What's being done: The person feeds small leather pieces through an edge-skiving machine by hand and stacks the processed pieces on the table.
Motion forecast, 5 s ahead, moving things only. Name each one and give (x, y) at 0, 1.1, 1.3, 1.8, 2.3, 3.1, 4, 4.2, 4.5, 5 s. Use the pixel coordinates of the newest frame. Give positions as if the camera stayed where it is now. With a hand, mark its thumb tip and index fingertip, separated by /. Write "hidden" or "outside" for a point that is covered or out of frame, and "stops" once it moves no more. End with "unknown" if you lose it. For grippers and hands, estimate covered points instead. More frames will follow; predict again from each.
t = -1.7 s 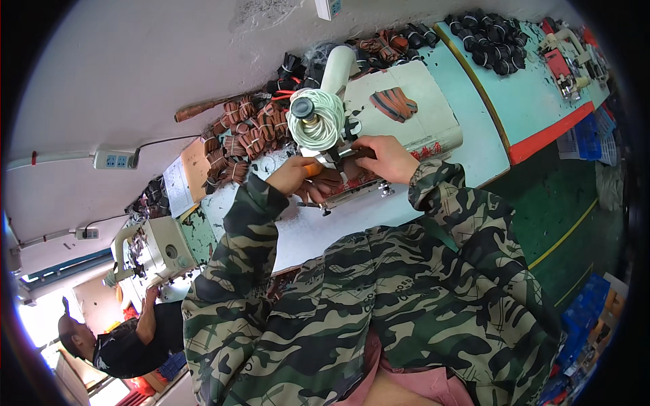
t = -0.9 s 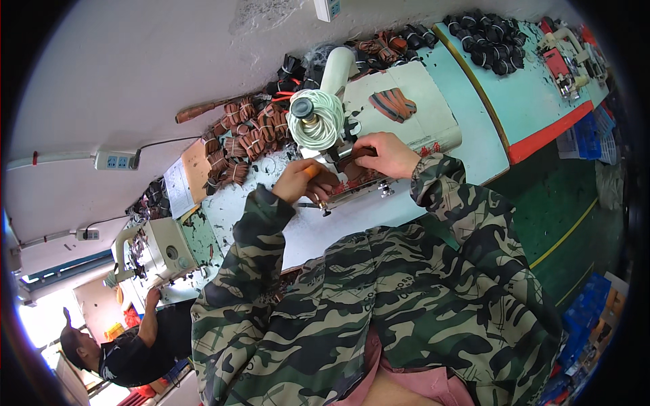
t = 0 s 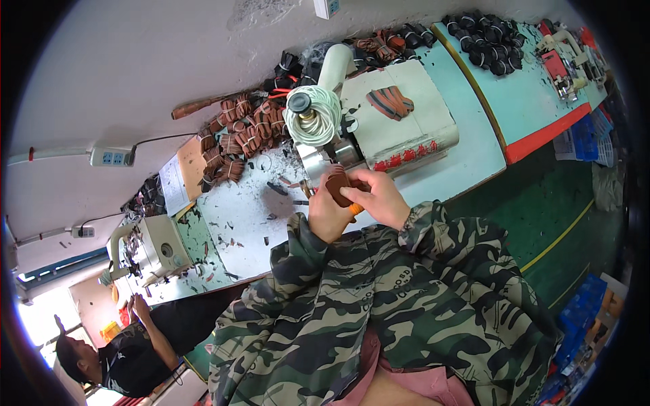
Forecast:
stack of brown leather pieces: (338, 186) (331, 189) (317, 182) (323, 176) (322, 176) (342, 170) (381, 102) (373, 115) (382, 114) (381, 120)
left hand: (365, 202)/(346, 179) (313, 177)/(333, 181) (304, 175)/(316, 183) (308, 166)/(322, 171) (309, 167)/(323, 172) (310, 166)/(324, 171) (316, 172)/(328, 174) (320, 184)/(330, 185) (308, 176)/(317, 181) (323, 171)/(326, 181)
right hand: (346, 189)/(344, 180) (339, 178)/(343, 179) (344, 172)/(349, 170) (353, 165)/(352, 158) (357, 161)/(355, 154) (360, 165)/(357, 155) (379, 124)/(381, 104) (379, 135)/(379, 117) (385, 132)/(384, 124) (363, 147)/(360, 137)

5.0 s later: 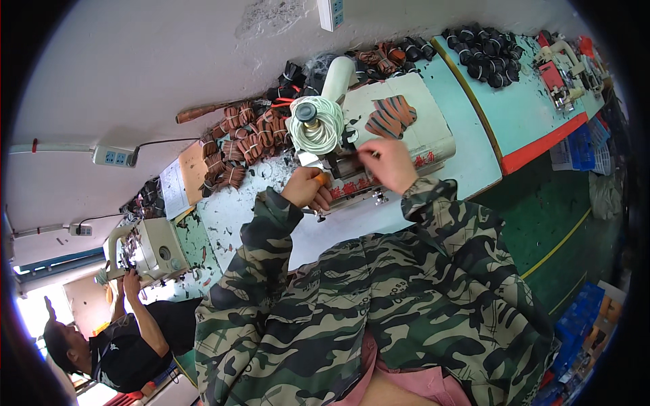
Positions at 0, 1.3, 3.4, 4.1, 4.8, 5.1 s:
bundle of brown leather pieces: (212, 183) (180, 197) (399, 301) (227, 240) (225, 227) (223, 224)
left hand: (325, 178)/(328, 187) (186, 196)/(186, 194) (422, 234)/(415, 229) (197, 224)/(199, 218) (215, 217)/(214, 214) (232, 232)/(224, 220)
right hand: (365, 156)/(362, 147) (255, 227)/(257, 214) (404, 295)/(400, 282) (257, 238)/(255, 227) (251, 236)/(246, 212) (250, 225)/(244, 199)

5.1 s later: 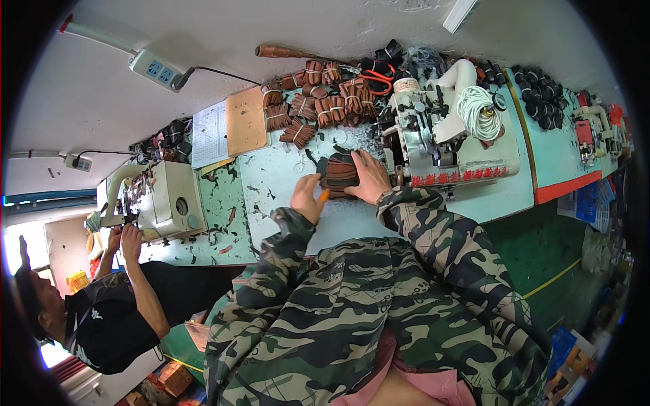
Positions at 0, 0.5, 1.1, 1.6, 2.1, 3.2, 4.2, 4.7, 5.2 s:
bundle of brown leather pieces: (340, 174) (337, 179) (326, 184) (327, 189) (325, 188) (340, 211) (308, 204) (304, 202) (307, 207)
left hand: (323, 190)/(316, 173) (334, 193)/(329, 178) (315, 190)/(319, 190) (318, 205)/(323, 200) (320, 194)/(326, 195) (344, 210)/(351, 209) (311, 198)/(319, 197) (305, 195)/(313, 194) (303, 193)/(315, 199)
right hand: (351, 185)/(355, 154) (345, 179)/(349, 171) (344, 186)/(343, 183) (345, 189)/(346, 187) (341, 191)/(340, 192) (354, 211)/(359, 207) (326, 201)/(329, 196) (335, 186)/(337, 186) (320, 205)/(317, 202)

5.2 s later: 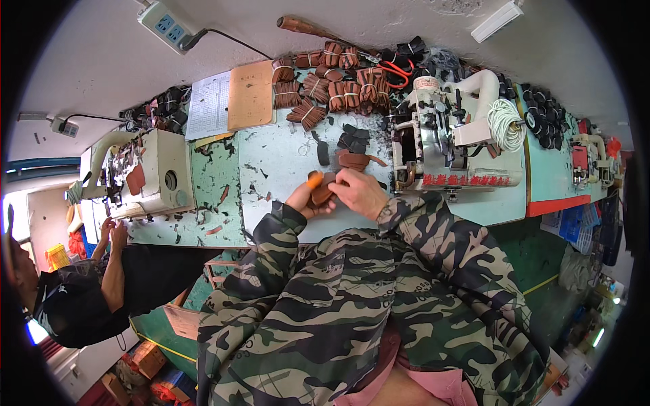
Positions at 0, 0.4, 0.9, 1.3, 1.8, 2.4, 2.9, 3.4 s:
bundle of brown leather pieces: (323, 191) (326, 179) (472, 203) (556, 221) (569, 200) (574, 198) (569, 192) (569, 194)
left hand: (319, 175)/(330, 183) (328, 176)/(334, 173) (477, 188)/(476, 189) (565, 206)/(556, 207) (577, 207)/(579, 188) (578, 201)/(576, 188) (570, 192)/(568, 179) (571, 192)/(568, 179)
right hand: (341, 190)/(338, 187) (351, 183)/(349, 173) (477, 210)/(469, 203) (557, 229)/(552, 221) (562, 196)/(562, 191) (572, 200)/(573, 192) stops

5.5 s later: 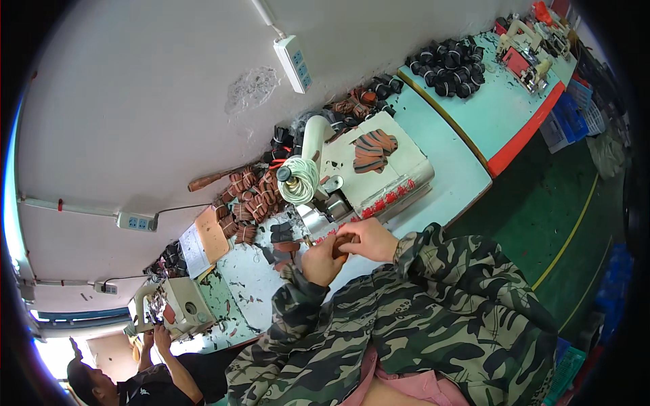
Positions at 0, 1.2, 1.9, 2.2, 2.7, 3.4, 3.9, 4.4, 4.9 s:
bundle of brown leather pieces: (338, 245) (316, 216) (315, 225) (317, 224) (327, 213) (329, 211) (365, 192) (384, 185) (345, 221)
left hand: (348, 254)/(340, 237) (307, 208)/(316, 214) (308, 216)/(318, 222) (306, 217)/(316, 222) (304, 217)/(313, 221) (311, 221)/(317, 225) (363, 205)/(345, 175) (380, 207)/(368, 189) (352, 227)/(348, 218)
right hand: (343, 252)/(340, 239) (342, 201)/(340, 194) (338, 210)/(335, 200) (337, 211)/(334, 203) (343, 211)/(343, 201) (342, 210)/(341, 197) (375, 201)/(375, 186) (380, 196)/(380, 186) (345, 218)/(344, 211)

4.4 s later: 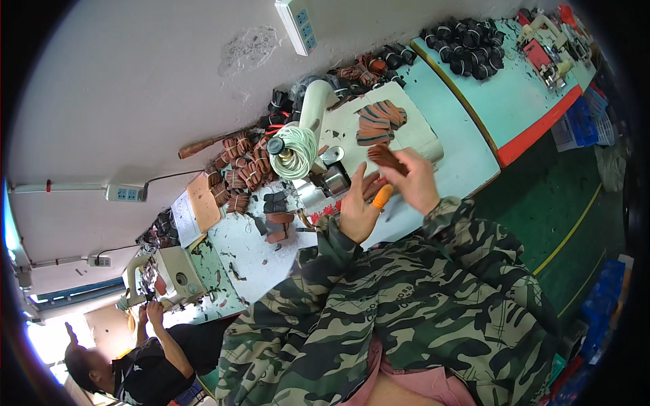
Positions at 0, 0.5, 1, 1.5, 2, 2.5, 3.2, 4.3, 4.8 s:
bundle of brown leather pieces: (386, 159) (338, 197) (315, 206) (298, 206) (301, 200) (302, 200) (303, 198) (321, 190) (352, 141)
left hand: (379, 185)/(367, 163) (347, 205)/(343, 194) (301, 194)/(318, 201) (287, 196)/(299, 203) (291, 190)/(301, 194) (291, 191)/(300, 193) (289, 193)/(300, 197) (301, 186)/(312, 192) (293, 200)/(303, 204)
right hand: (380, 172)/(382, 160) (338, 195)/(338, 186) (326, 193)/(330, 194) (328, 187)/(331, 180) (337, 187)/(335, 181) (339, 184)/(336, 180) (338, 183)/(336, 178) (335, 184)/(331, 175) (360, 161)/(356, 146)

